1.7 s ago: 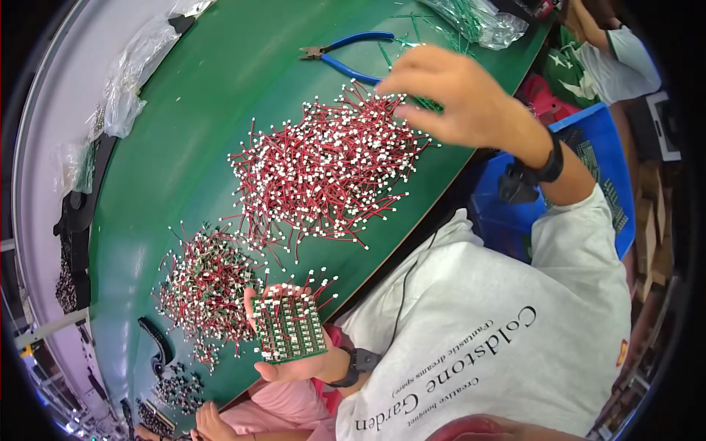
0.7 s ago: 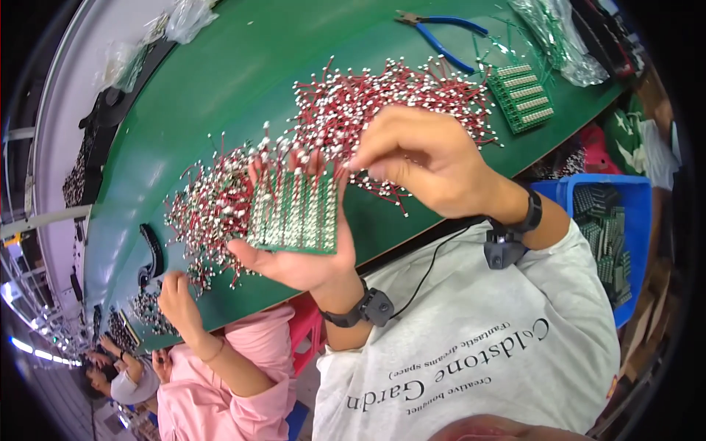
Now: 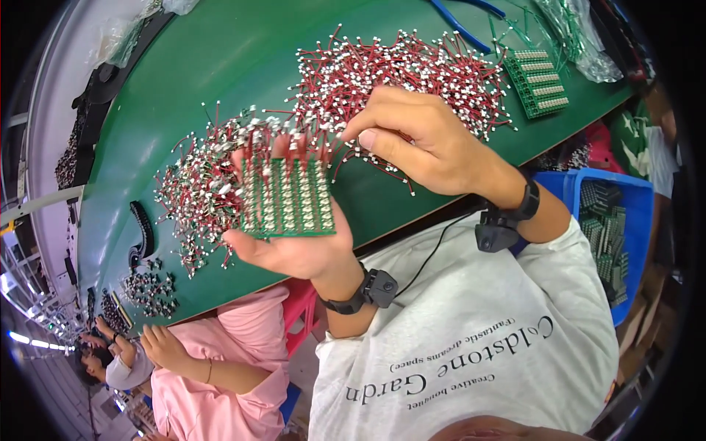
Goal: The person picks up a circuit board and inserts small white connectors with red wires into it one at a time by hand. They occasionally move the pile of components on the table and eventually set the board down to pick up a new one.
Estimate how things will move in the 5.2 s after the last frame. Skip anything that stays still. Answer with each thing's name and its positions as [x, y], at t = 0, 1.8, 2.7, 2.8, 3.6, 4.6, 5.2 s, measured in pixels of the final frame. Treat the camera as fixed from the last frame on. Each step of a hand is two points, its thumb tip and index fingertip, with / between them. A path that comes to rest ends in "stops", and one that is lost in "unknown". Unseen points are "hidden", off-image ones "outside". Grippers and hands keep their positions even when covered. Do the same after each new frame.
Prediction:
green circuit board: [287, 197] [300, 214] [318, 205] [317, 205] [264, 242] [304, 228] [307, 233]
red wire with white connectors: [338, 142] [324, 199] [343, 192] [341, 191] hidden hidden hidden
red wire with white connectors: hidden hidden hidden hidden [364, 191] [335, 215] [334, 216]
left hand: [221, 237]/[243, 150] [240, 265]/[249, 170] [267, 247]/[272, 157] [264, 248]/[271, 158] [212, 294]/[215, 201] [268, 282]/[252, 185] [258, 286]/[258, 184]
right hand: [368, 142]/[355, 135] [334, 209]/[335, 194] [350, 204]/[347, 193] [350, 204]/[346, 192] [378, 192]/[374, 186] [343, 219]/[339, 208] [351, 223]/[345, 217]

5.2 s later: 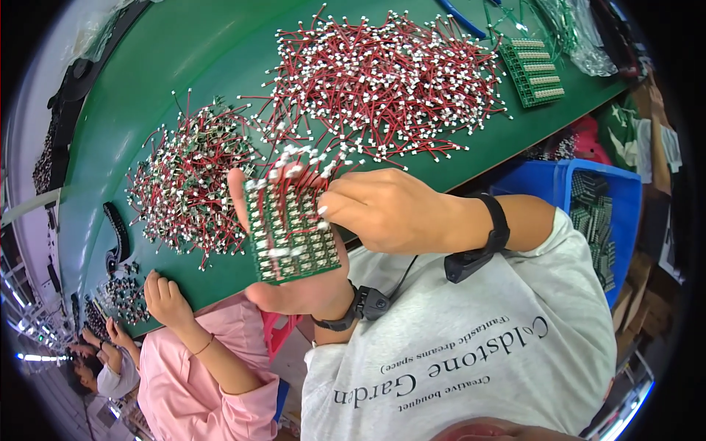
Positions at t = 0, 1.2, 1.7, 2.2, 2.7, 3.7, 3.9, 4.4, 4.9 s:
green circuit board: [291, 233] [263, 228] [286, 225] [289, 221] [306, 218] [266, 233] [266, 229] [279, 225] [288, 223]
red wire with white connectors: hidden [338, 144] [308, 212] [322, 217] [333, 221] hidden hidden hidden hidden
red wire with white connectors: hidden hidden hidden hidden hidden [365, 50] [342, 106] [310, 206] [325, 205]
left hand: [240, 298]/[235, 179] [208, 288]/[211, 187] [241, 292]/[229, 177] [265, 281]/[240, 169] [268, 276]/[252, 166] [211, 288]/[211, 190] [212, 280]/[213, 187] [223, 284]/[224, 180] [260, 280]/[231, 175]
right hand: [339, 219]/[332, 212] [354, 139]/[344, 134] [309, 219]/[310, 209] [328, 224]/[321, 217] [332, 222]/[327, 209] [367, 74]/[355, 64] [351, 111]/[338, 101] [324, 221]/[318, 213] [331, 222]/[329, 210]

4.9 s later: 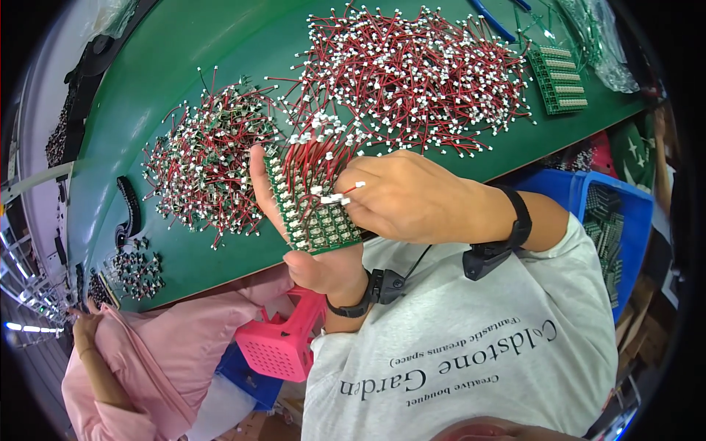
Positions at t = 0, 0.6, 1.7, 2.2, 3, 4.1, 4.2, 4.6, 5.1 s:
green circuit board: [312, 204] [321, 201] [281, 207] [299, 200] [314, 197] [319, 199] [317, 200] [314, 204] [288, 215]
red wire with white connectors: hidden hidden [379, 82] [345, 185] [350, 183] [347, 190] [346, 195] [343, 195] hidden
left hand: [280, 258]/[256, 153] [301, 255]/[265, 150] [217, 252]/[232, 158] [229, 251]/[245, 153] [272, 246]/[261, 143] [271, 248]/[266, 144] [266, 250]/[267, 146] [256, 257]/[263, 151] [227, 263]/[232, 171]
right hand: [353, 208]/[352, 196] [356, 215]/[364, 209] [390, 84]/[385, 75] [358, 208]/[351, 197] [358, 210]/[360, 197] [370, 212]/[367, 200] [374, 204]/[372, 193] [370, 205]/[365, 192] [410, 108]/[411, 93]

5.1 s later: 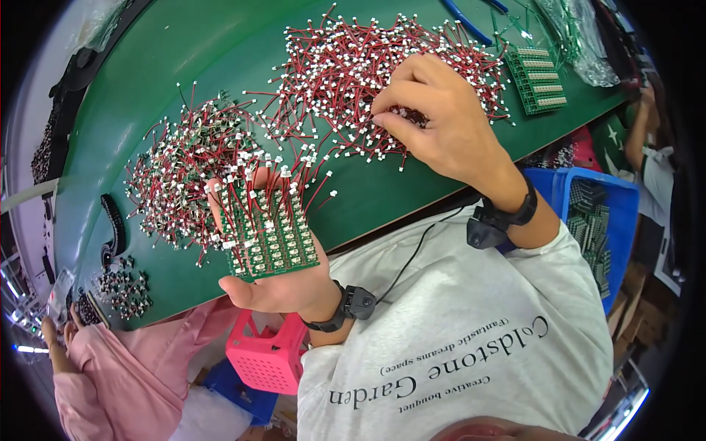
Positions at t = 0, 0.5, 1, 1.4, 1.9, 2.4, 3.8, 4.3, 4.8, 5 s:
green circuit board: [270, 230] [275, 217] [283, 216] [284, 215] [296, 218] [274, 230] [280, 210] [297, 211] [305, 210] [311, 218]
red wire with white connectors: [372, 118] [351, 128] [301, 218] [307, 208] [310, 198] hidden hidden hidden hidden hidden
red wire with white connectors: hidden hidden hidden hidden hidden hidden [340, 220] [322, 193] [335, 213] [337, 217]
left hand: [213, 281]/[213, 188] [217, 268]/[224, 176] [243, 272]/[235, 167] [249, 272]/[239, 163] [255, 266]/[250, 161] [219, 288]/[223, 185] [212, 251]/[228, 161] [233, 255]/[241, 156] [262, 249]/[255, 153] [270, 260]/[256, 159]
right hand: [387, 117]/[387, 102] [364, 133]/[347, 114] [312, 234]/[309, 221] [318, 226]/[312, 218] [340, 232]/[326, 220] [365, 182]/[354, 172] [355, 217]/[347, 209] [329, 219]/[329, 210] [341, 225]/[337, 212] [346, 222]/[337, 209]

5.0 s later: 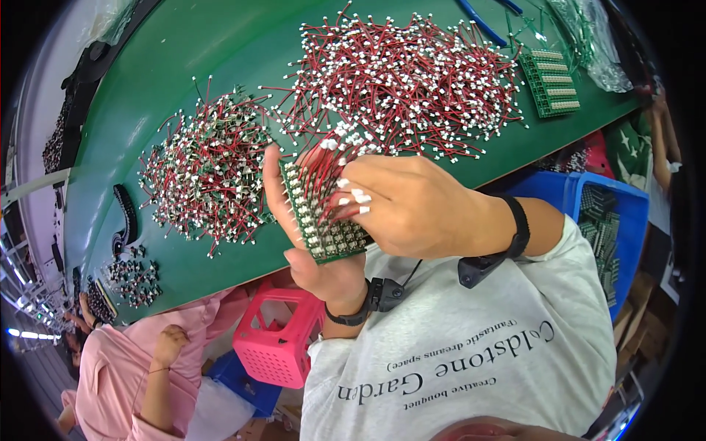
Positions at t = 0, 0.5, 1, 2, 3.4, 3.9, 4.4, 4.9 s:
green circuit board: [322, 214] [272, 232] [288, 224] [303, 209] [313, 217] [267, 234] [274, 231] [277, 228]
red wire with white connectors: hidden hidden [362, 129] [339, 191] [347, 201] hidden hidden hidden
red wire with white connectors: hidden hidden hidden hidden hidden hidden [359, 108] [338, 242]
left hand: [280, 254]/[270, 154] [220, 277]/[217, 188] [234, 271]/[229, 180] [245, 248]/[250, 157] [276, 260]/[253, 162] [214, 277]/[213, 188] [217, 282]/[212, 190] [224, 276]/[218, 188]
right hand: [357, 219]/[349, 206] [410, 123]/[400, 103] [367, 136]/[371, 114] [353, 216]/[346, 208] [356, 221]/[343, 213] [375, 156]/[367, 144] [369, 121]/[367, 110] [353, 238]/[341, 231]

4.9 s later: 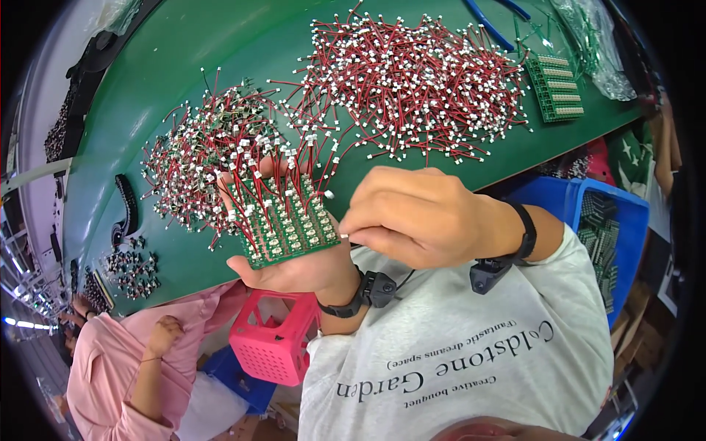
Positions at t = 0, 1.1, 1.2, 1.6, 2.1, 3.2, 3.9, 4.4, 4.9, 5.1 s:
green circuit board: [282, 219] [309, 214] [311, 214] [289, 218] [283, 219] [288, 208] [312, 207] [319, 203] [320, 204] [316, 209]
red wire with white connectors: [344, 235] [345, 195] [349, 194] hidden hidden hidden hidden hidden hidden hidden
red wire with white connectors: hidden hidden hidden hidden [384, 154] [375, 160] [358, 199] [363, 185] [364, 187] [360, 192]
left hand: [227, 266]/[225, 177] [254, 258]/[253, 159] [259, 258]/[254, 158] [224, 262]/[233, 165] [220, 263]/[228, 174] [223, 244]/[233, 164] [246, 250]/[254, 155] [255, 245]/[260, 151] [255, 249]/[261, 152] [245, 250]/[262, 154]
right hand: [360, 231]/[348, 223] [369, 217]/[357, 207] [368, 220]/[353, 209] [386, 173]/[373, 164] [399, 145]/[398, 138] [394, 159]/[386, 159] [375, 222]/[372, 216] [380, 233]/[384, 225] [380, 230]/[387, 224] [376, 227]/[383, 219]

